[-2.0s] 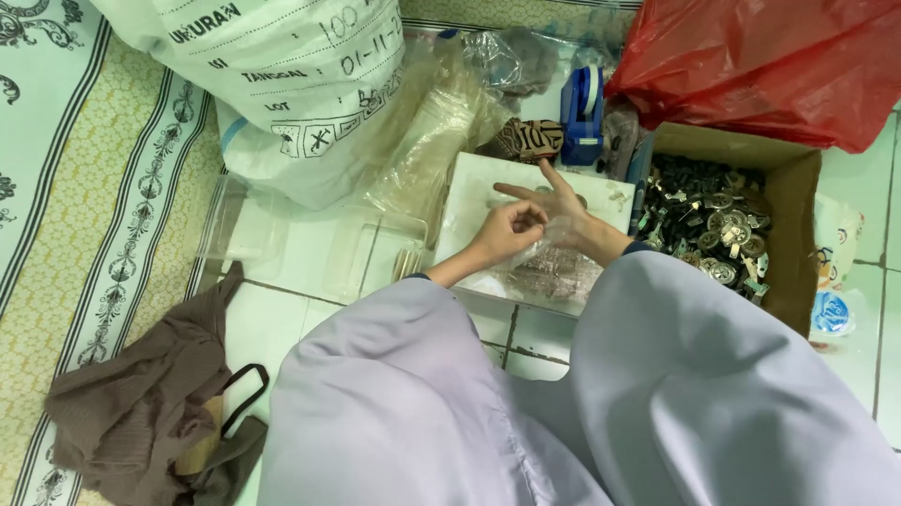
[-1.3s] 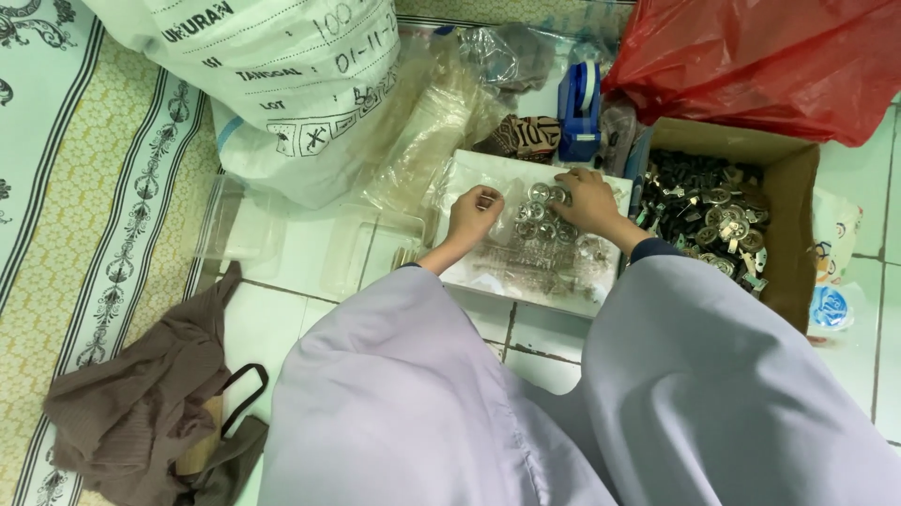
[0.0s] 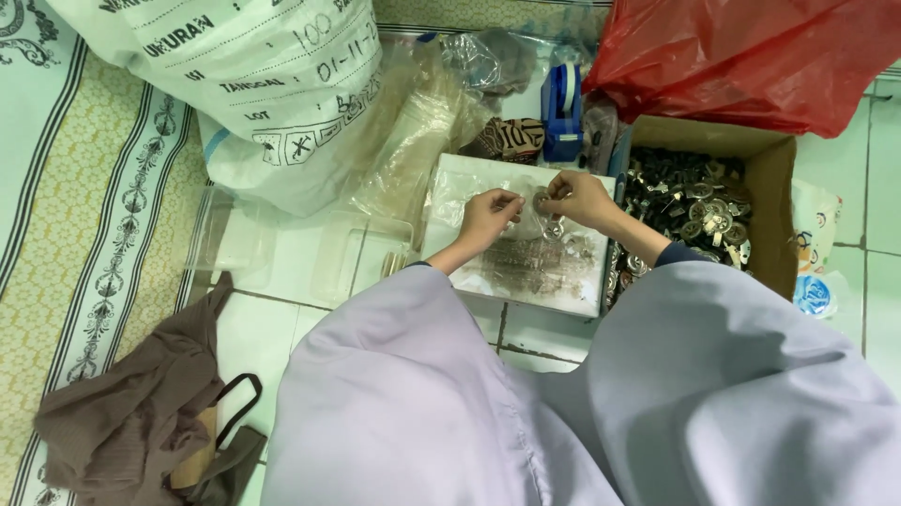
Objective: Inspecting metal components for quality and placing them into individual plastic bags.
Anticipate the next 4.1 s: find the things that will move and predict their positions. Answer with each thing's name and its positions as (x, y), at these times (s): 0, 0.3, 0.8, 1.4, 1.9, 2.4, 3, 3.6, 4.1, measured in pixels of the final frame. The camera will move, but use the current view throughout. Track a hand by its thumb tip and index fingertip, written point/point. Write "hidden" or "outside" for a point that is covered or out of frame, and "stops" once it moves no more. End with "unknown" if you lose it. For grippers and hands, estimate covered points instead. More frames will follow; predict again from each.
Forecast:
clear plastic bag: (518, 218) (512, 221) (506, 220) (504, 218) (496, 218) (422, 186) (469, 200) (496, 215) (472, 213)
round metal disc: (542, 201) (534, 203) (523, 196) (526, 197) (511, 196) hidden hidden hidden hidden
round metal disc: hidden hidden hidden hidden hidden hidden (515, 232) (545, 194) (546, 199)
left hand: (522, 202)/(520, 203) (517, 203)/(516, 199) (514, 200)/(514, 195) (512, 201)/(509, 198) (501, 192)/(502, 195) (404, 157)/(407, 168) (486, 178)/(489, 186) (514, 187)/(515, 194) (535, 190)/(533, 197)
right hand: (542, 209)/(550, 198) (529, 209)/(537, 198) (524, 188)/(526, 196) (526, 197)/(534, 197) (514, 198)/(525, 196) (515, 208)/(516, 203) (518, 250)/(514, 225) (552, 185)/(544, 188) (556, 201)/(557, 192)

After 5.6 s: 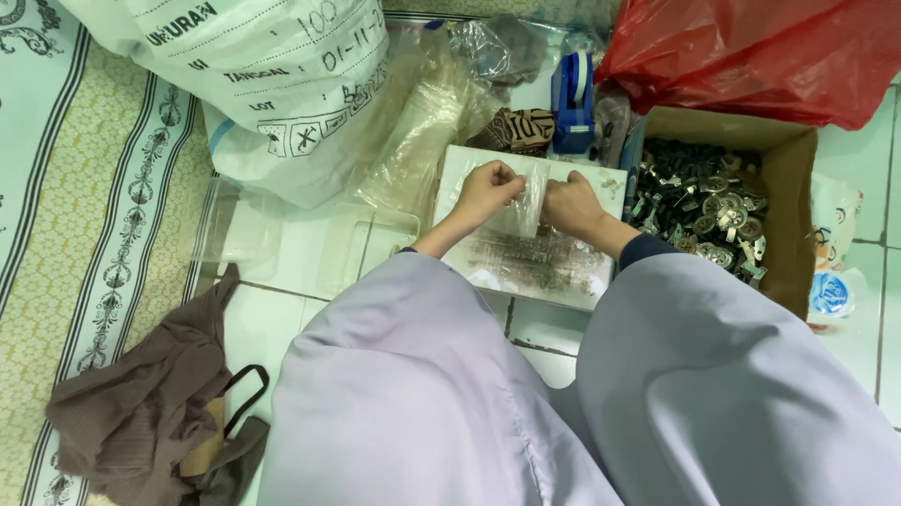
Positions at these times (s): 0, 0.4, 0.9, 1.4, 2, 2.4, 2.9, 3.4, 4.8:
clear plastic bag: (512, 205) (502, 203) (501, 202) (496, 202) (484, 192) (426, 180) (491, 208) (496, 212) (446, 197)
round metal disc: hidden hidden hidden hidden hidden (550, 188) (554, 190) (581, 170) hidden
left hand: (522, 182)/(517, 184) (533, 191)/(530, 183) (534, 189)/(530, 182) (531, 187)/(527, 180) (491, 172)/(490, 164) (415, 154)/(413, 152) (533, 188)/(532, 182) (541, 202)/(539, 196) (463, 165)/(465, 159)
right hand: (544, 199)/(553, 205) (564, 174)/(564, 190) (555, 180)/(572, 189) (549, 190)/(564, 197) (527, 178)/(525, 169) (546, 204)/(551, 189) (547, 212)/(555, 192) (580, 174)/(586, 178) (544, 233)/(543, 212)

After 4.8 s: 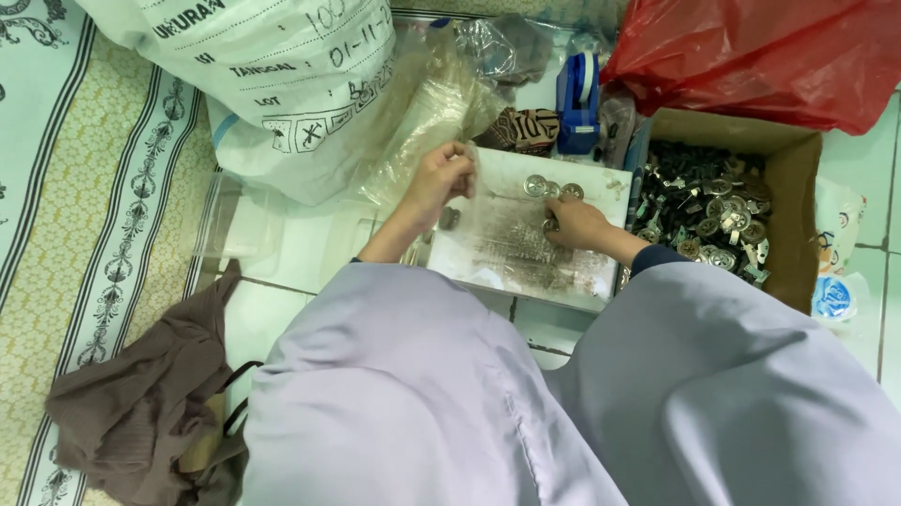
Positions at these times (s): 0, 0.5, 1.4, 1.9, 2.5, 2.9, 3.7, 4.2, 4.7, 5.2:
clear plastic bag: (455, 197) (503, 209) (447, 188) (512, 209) (510, 208) (511, 208) (495, 206) (512, 217) (508, 218) (478, 194)
round metal disc: (552, 224) (577, 177) hidden hidden hidden hidden hidden hidden hidden hidden
round metal disc: hidden hidden (571, 236) (571, 236) (571, 236) (571, 236) (569, 224) (557, 200) (543, 207) hidden
left hand: (472, 166)/(474, 159) (556, 191)/(554, 185) (451, 152)/(448, 148) (547, 210)/(547, 205) (553, 207)/(550, 203) (547, 203)/(546, 198) (508, 180)/(502, 178) (539, 201)/(533, 199) (530, 206)/(524, 201) (482, 167)/(469, 163)
right hand: (550, 235)/(549, 214) (578, 167)/(583, 169) (565, 220)/(581, 194) (573, 218)/(581, 207) (567, 228)/(573, 223) (551, 215)/(562, 212) (568, 242)/(573, 224) (555, 198)/(559, 194) (544, 217)/(553, 208) (547, 194)/(549, 170)

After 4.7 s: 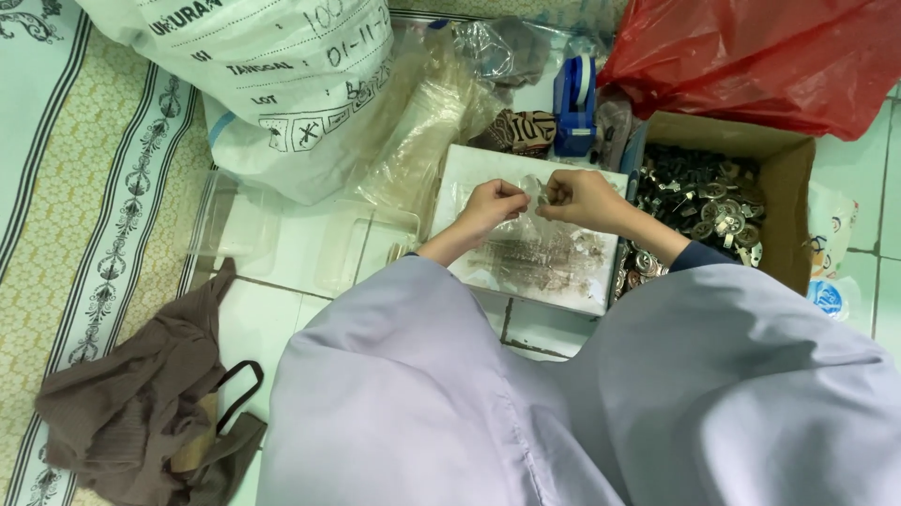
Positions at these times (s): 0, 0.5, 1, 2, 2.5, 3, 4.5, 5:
clear plastic bag: (507, 214) (478, 187) (516, 196) (528, 208) (534, 209) (463, 176) (553, 198) (546, 179)
round metal disc: (534, 185) (534, 185) (540, 190) (558, 204) (557, 212) hidden hidden hidden
left hand: (529, 201)/(523, 197) (482, 159)/(469, 156) (512, 174)/(506, 176) (546, 193)/(540, 190) (549, 190)/(543, 186) (450, 151)/(437, 152) (543, 183)/(539, 180) (540, 150)/(531, 150)
right hand: (543, 212)/(552, 203) (546, 190)/(548, 166) (551, 210)/(547, 183) (574, 209)/(576, 212) (565, 200)/(568, 186) (566, 171)/(571, 167) (580, 155)/(581, 168) (530, 193)/(533, 159)

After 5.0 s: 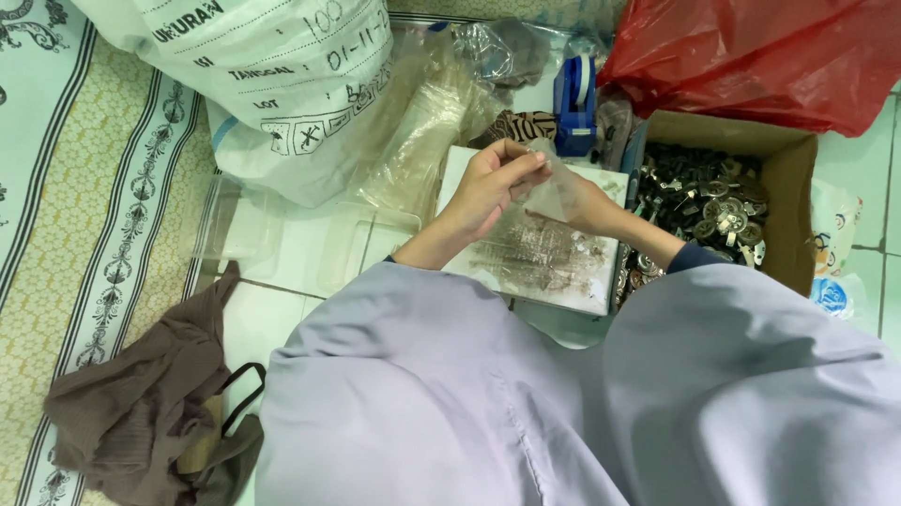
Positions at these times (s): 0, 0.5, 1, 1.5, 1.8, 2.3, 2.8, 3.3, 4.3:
clear plastic bag: (546, 186) (545, 157) (563, 121) (548, 173) (537, 172) (524, 188) (539, 171) (547, 174) (525, 211)
left hand: (540, 157)/(531, 157) (522, 132)/(515, 137) (532, 211)/(529, 191) (525, 207)/(524, 200) (527, 210)/(526, 186) (533, 212)/(530, 197) (535, 197)/(523, 173) (533, 198)/(527, 176) (515, 170)/(527, 161)
right hand: (530, 199)/(534, 164) (534, 198)/(530, 197) (576, 152)/(554, 156) (558, 212)/(546, 184) (555, 194)/(561, 176) (558, 188)/(543, 171) (560, 187)/(551, 184) (568, 184)/(554, 176) (562, 171)/(550, 162)

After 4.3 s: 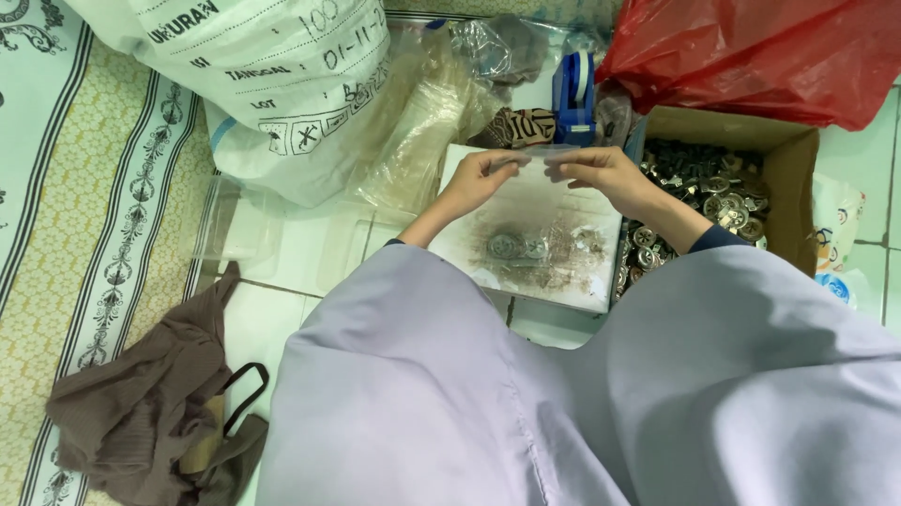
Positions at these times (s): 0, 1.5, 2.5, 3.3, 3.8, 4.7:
clear plastic bag: (525, 208) (520, 214) (519, 212) (520, 221) stops
left hand: (515, 167)/(526, 157) (495, 174)/(495, 157) (493, 181)/(495, 161) (495, 191)/(496, 182) stops
right hand: (562, 167)/(550, 158) (557, 170)/(554, 160) (558, 175)/(547, 147) (553, 186)/(548, 176) (550, 187)/(544, 180) (550, 193)/(545, 184)

